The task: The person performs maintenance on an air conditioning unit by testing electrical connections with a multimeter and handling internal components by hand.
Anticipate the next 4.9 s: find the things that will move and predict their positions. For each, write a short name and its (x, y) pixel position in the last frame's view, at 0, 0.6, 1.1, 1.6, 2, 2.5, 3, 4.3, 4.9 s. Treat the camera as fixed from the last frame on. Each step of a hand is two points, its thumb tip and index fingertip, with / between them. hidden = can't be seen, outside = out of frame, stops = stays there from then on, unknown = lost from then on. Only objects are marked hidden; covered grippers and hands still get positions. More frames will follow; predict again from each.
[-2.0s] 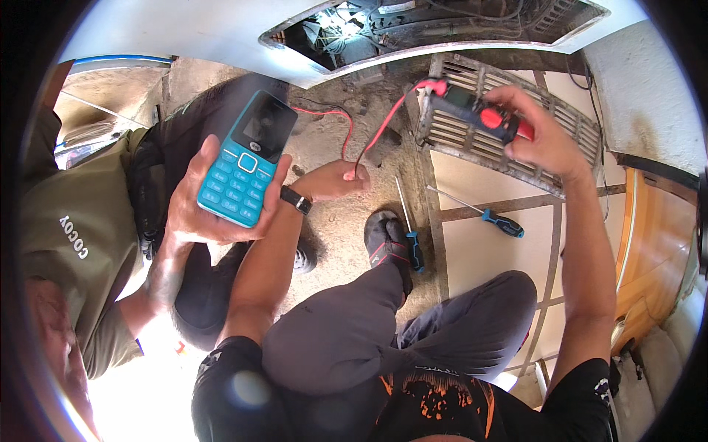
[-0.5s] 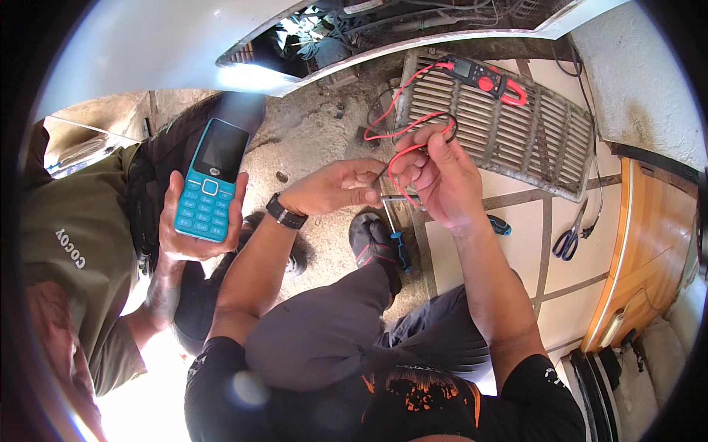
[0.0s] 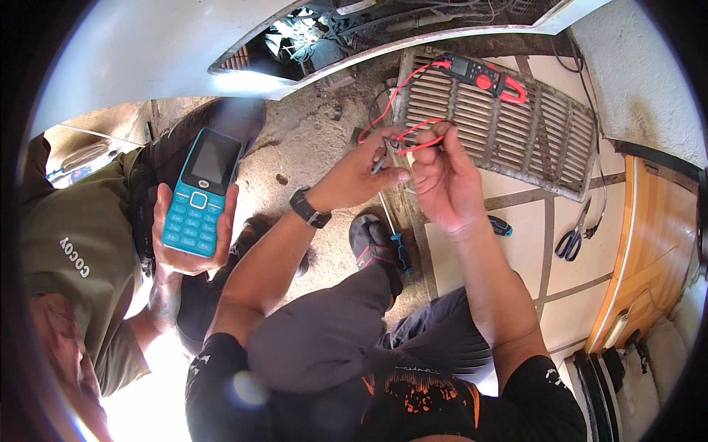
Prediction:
red and black clamp multimeter: (482, 78) (482, 78) (482, 78) (482, 78) (482, 78) (482, 78) (482, 78) (468, 71) (468, 74)
red test probe with lead: (407, 155) (363, 160) (448, 156) (434, 145) (410, 153) (411, 168) (434, 171) (447, 175) (442, 185)
black test probe with lead: (378, 165) (342, 169) (442, 177) (411, 150) (398, 152) (395, 153) (406, 150) (423, 158) (413, 171)
left hand: (400, 173)/(402, 143) (365, 152)/(373, 137) (406, 213)/(436, 202) (411, 215)/(445, 215) (396, 166)/(396, 132) (389, 159)/(392, 123) (434, 79)/(440, 50) (477, 68)/(468, 53) (477, 73)/(471, 64)
right hand: (460, 131)/(439, 129) (442, 158)/(448, 170) (440, 142)/(438, 120) (424, 143)/(413, 144) (402, 154)/(408, 142) (410, 150)/(400, 146) (429, 141)/(419, 132) (441, 146)/(434, 141) (425, 154)/(420, 151)

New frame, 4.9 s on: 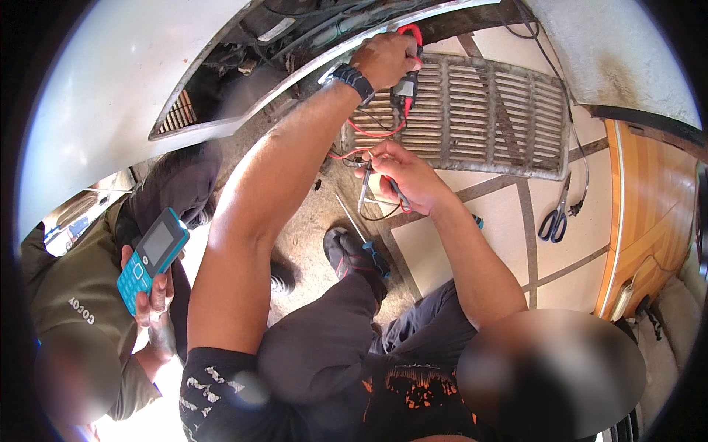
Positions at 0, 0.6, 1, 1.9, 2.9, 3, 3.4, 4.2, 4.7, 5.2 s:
red test probe with lead: (397, 190) (395, 187) (395, 185) (392, 172) (398, 170) (398, 169) (400, 166) (399, 167) (398, 171) (391, 160)
black test probe with lead: (365, 181) (366, 178) (366, 176) (369, 148) (373, 153) (373, 153) (375, 149) (375, 150) (374, 149) (365, 158)
left hand: (420, 64)/(412, 55) (420, 64)/(415, 54) (411, 71)/(412, 53) (371, 142)/(380, 135) (419, 67)/(422, 55) (416, 65)/(418, 53) (415, 65)/(416, 56) (407, 63)/(419, 57) (399, 76)/(403, 59) (313, 112)/(322, 114)
right hand: (375, 162)/(369, 160) (375, 159)/(370, 157) (375, 157)/(369, 155) (381, 143)/(373, 141) (396, 137)/(389, 131) (396, 137)/(389, 130) (399, 132)/(390, 127) (397, 136)/(389, 130) (397, 134)/(390, 129) (386, 138)/(382, 126)

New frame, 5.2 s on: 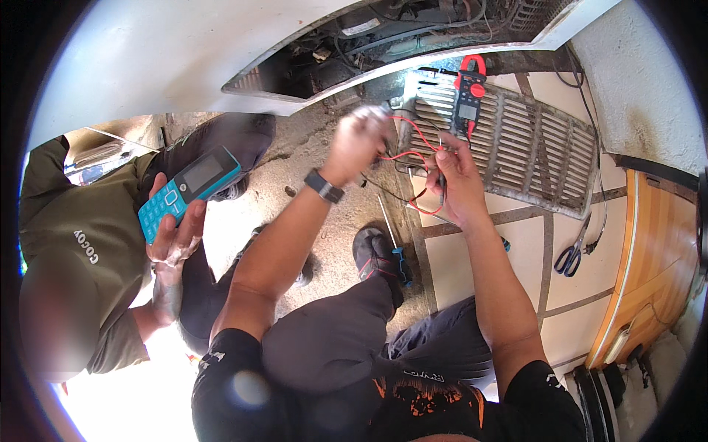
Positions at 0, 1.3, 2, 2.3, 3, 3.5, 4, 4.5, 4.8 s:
red test probe with lead: (441, 172) (384, 93) (368, 50) (352, 69) (336, 88) (350, 62) (346, 38) (335, 40) (340, 37)
black test probe with lead: (418, 166) (349, 82) (337, 52) (327, 63) (307, 76) (293, 75) (319, 79) (327, 80) (325, 80)
small wired electrical component: hidden (315, 60) (328, 51) (309, 53) (294, 52) (292, 48) (317, 51) stops
left hand: (379, 113)/(385, 117) (320, 55)/(324, 50) (318, 61)/(321, 50) (253, 127)/(257, 108) (189, 214)/(192, 195) (180, 222)/(188, 202) (296, 72)/(311, 65) (313, 55)/(330, 49) (315, 54)/(329, 49)
right hand: (442, 151)/(438, 141) (363, 89)/(365, 92) (347, 51)/(359, 51) (337, 70)/(349, 67) (332, 94)/(341, 77) (346, 56)/(336, 46) (329, 50)/(333, 44) (334, 49)/(332, 42) (337, 48)/(335, 41)

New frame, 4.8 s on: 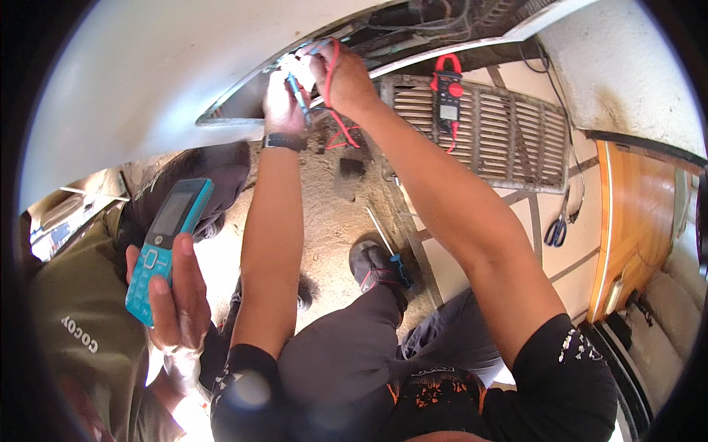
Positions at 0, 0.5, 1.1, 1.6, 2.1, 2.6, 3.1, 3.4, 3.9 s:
red test probe with lead: (316, 48) (319, 51) (314, 53) (316, 54) (315, 56) (334, 48) (326, 45) (323, 45) (311, 45)

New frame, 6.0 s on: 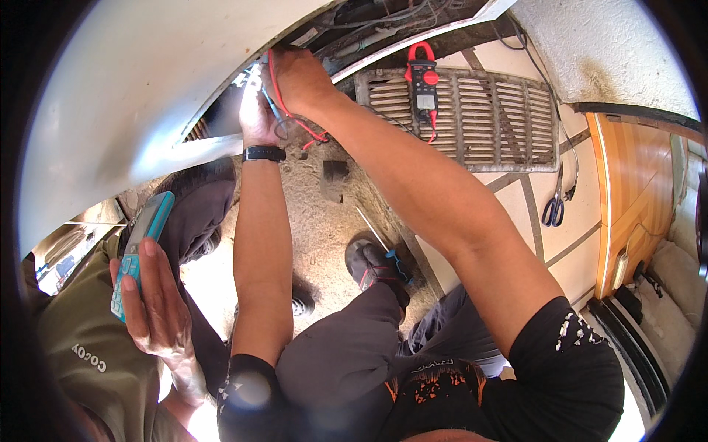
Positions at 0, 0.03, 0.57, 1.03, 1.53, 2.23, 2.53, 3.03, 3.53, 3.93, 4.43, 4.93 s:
red test probe with lead: (267, 57) (266, 58) (274, 51) (289, 66) (291, 64) (284, 65) (286, 65) (293, 58) (295, 56) (294, 62) (282, 65) (271, 73)
black test probe with lead: (270, 103) (270, 103) (272, 102) (276, 105) (280, 105) (281, 106) (281, 105) (284, 100) (286, 101) (285, 98) (282, 102) (269, 90)
small wired electrical component: (251, 77) (251, 77) (253, 74) (266, 74) (269, 77) (268, 79) (268, 78) (272, 74) (275, 74) (273, 75) (263, 74) (257, 76)
right hand: (267, 67)/(276, 64) (266, 67)/(276, 64) (271, 66)/(278, 64) (279, 74)/(274, 66) (278, 74)/(278, 66) (275, 75)/(272, 67) (277, 76)/(274, 67) (287, 68)/(280, 64) (289, 66)/(281, 62) (290, 74)/(280, 69) (281, 76)/(272, 67) (272, 80)/(265, 72)

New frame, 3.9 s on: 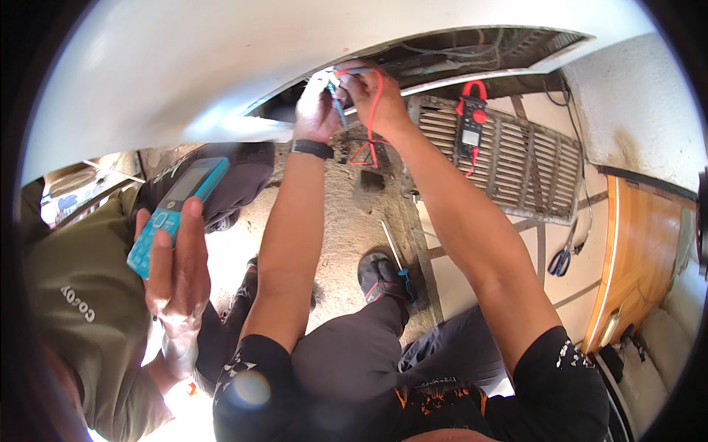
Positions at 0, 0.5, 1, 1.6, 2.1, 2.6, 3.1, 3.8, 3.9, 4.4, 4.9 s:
red test probe with lead: (355, 71) (345, 71) (333, 75) (351, 76) (352, 84) (360, 91) (366, 99) (356, 111) (353, 112) (352, 107) (354, 105)
black test probe with lead: (336, 103) (332, 105) (322, 91) (337, 107) (340, 105) (342, 104) (340, 107) (331, 95) stops
small wired electrical component: (330, 77) (320, 73) (314, 74) (329, 78) (330, 80) (335, 76) (330, 77) (324, 79) (322, 79) (328, 78) (329, 77)
left hand: (324, 73)/(333, 66) (319, 76)/(328, 66) (315, 78)/(322, 68) (320, 80)/(321, 70) (323, 81)/(324, 68) (323, 80)/(325, 68) (314, 81)/(323, 68) (309, 82)/(318, 68) (310, 82)/(319, 70) stops
right hand: (349, 81)/(340, 74) (342, 80)/(335, 70) (332, 83)/(328, 73) (344, 81)/(339, 72) (342, 86)/(339, 76) (350, 91)/(352, 80) (352, 91)/(356, 77) (343, 109)/(349, 94) (338, 112)/(343, 95) (340, 106)/(342, 92) (338, 104)/(344, 92)

